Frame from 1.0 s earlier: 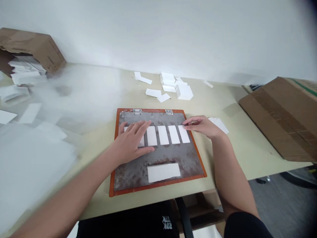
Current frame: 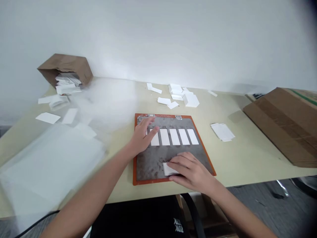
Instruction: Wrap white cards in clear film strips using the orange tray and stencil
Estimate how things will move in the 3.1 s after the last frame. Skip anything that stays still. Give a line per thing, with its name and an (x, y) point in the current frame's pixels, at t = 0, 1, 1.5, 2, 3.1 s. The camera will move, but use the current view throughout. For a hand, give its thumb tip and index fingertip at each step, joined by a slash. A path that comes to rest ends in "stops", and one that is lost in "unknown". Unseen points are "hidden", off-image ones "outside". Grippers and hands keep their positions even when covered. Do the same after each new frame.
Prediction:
hinged gray metal stencil: (171, 148) (172, 145) (174, 116) hidden (166, 97)
left hand: (156, 127)/(155, 119) (133, 114)/(138, 118) (131, 114)/(138, 116) (135, 115)/(137, 108) (135, 118)/(137, 110)
right hand: (172, 176)/(168, 165) (174, 172)/(173, 159) (188, 114)/(186, 114) unknown

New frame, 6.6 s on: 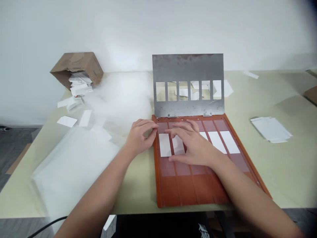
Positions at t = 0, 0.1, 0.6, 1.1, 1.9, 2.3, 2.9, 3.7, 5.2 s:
clear film strip: (166, 153) (166, 153) (166, 153) (166, 153) (166, 153) (166, 153) (165, 156) (163, 152) (164, 146)
left hand: (154, 129)/(159, 129) (154, 129)/(158, 129) (157, 135)/(160, 137) (158, 137)/(160, 140) (162, 142)/(159, 140) (165, 152)/(156, 142) (162, 146)/(156, 143) (164, 146)/(154, 143) (166, 155)/(156, 144)
right hand: (170, 158)/(167, 136) (170, 158)/(167, 134) (170, 156)/(168, 136) (170, 155)/(171, 144) (169, 154)/(169, 144) (169, 170)/(171, 148) (173, 154)/(169, 155) (170, 151)/(171, 156) (169, 142)/(169, 146)

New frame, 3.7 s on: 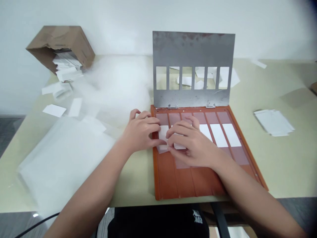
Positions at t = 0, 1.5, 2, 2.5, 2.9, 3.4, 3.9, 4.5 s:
white card: (164, 137) (164, 138) (162, 131) (163, 136) stops
clear film strip: (164, 144) (164, 138) (162, 129) (163, 132) stops
left hand: (165, 138)/(155, 135) (167, 148)/(156, 136) (164, 141)/(163, 144) (182, 167)/(172, 150) (191, 169)/(173, 149) (192, 168)/(173, 147) stops
right hand: (172, 144)/(174, 149) (171, 134)/(171, 139) stops

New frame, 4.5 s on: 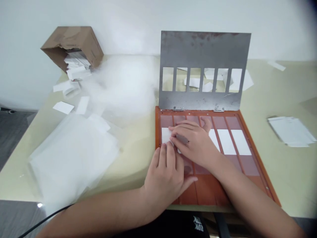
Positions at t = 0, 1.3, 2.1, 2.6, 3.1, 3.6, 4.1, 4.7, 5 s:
left hand: (197, 174)/(176, 151) (195, 175)/(175, 152) (197, 177)/(176, 151) (200, 180)/(177, 152) (201, 180)/(178, 152) (201, 177)/(179, 153) (198, 176)/(178, 152) (195, 174)/(179, 154) (200, 180)/(180, 155)
right hand: (175, 135)/(173, 140) (175, 134)/(171, 134) (175, 129)/(168, 125) (176, 139)/(167, 141) (179, 140)/(168, 143) (178, 142)/(171, 143) (177, 143)/(171, 144) (181, 142)/(170, 145) (179, 145)/(170, 148)

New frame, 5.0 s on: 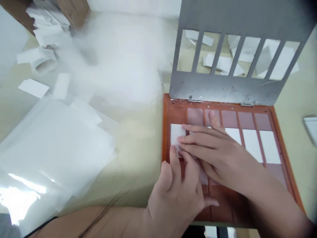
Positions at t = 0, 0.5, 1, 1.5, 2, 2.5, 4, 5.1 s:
white card: (177, 137) (177, 136) (180, 137) (185, 140) outside (309, 142) outside hidden
clear film strip: (177, 137) (177, 136) (180, 137) (185, 140) outside (309, 142) outside hidden
left hand: (217, 194)/(191, 159) (213, 196)/(188, 158) (216, 191)/(186, 160) (203, 189)/(191, 160) (173, 167)/(165, 142) (161, 160)/(162, 137) (192, 116)/(189, 104) (170, 120)/(185, 119)
right hand: (195, 149)/(181, 151) (196, 148)/(174, 149) (208, 137)/(187, 135) (186, 143)/(188, 129) outside outside/(309, 135) outside (201, 156)/(206, 127)

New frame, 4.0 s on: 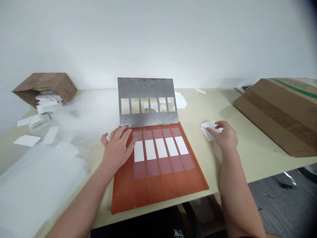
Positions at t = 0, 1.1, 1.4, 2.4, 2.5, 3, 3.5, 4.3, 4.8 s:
left hand: (132, 138)/(134, 132) (124, 143)/(134, 141) (126, 143)/(135, 142) (135, 147)/(138, 139) (135, 147)/(137, 139) (136, 147)/(138, 139) (136, 147)/(138, 140) stops
right hand: (208, 128)/(215, 125) (141, 160)/(142, 142) (141, 161)/(142, 142) (142, 160)/(143, 145) (142, 159)/(143, 145) (141, 160)/(143, 146) (142, 160)/(145, 147) (142, 160)/(143, 145) (143, 159)/(143, 145)

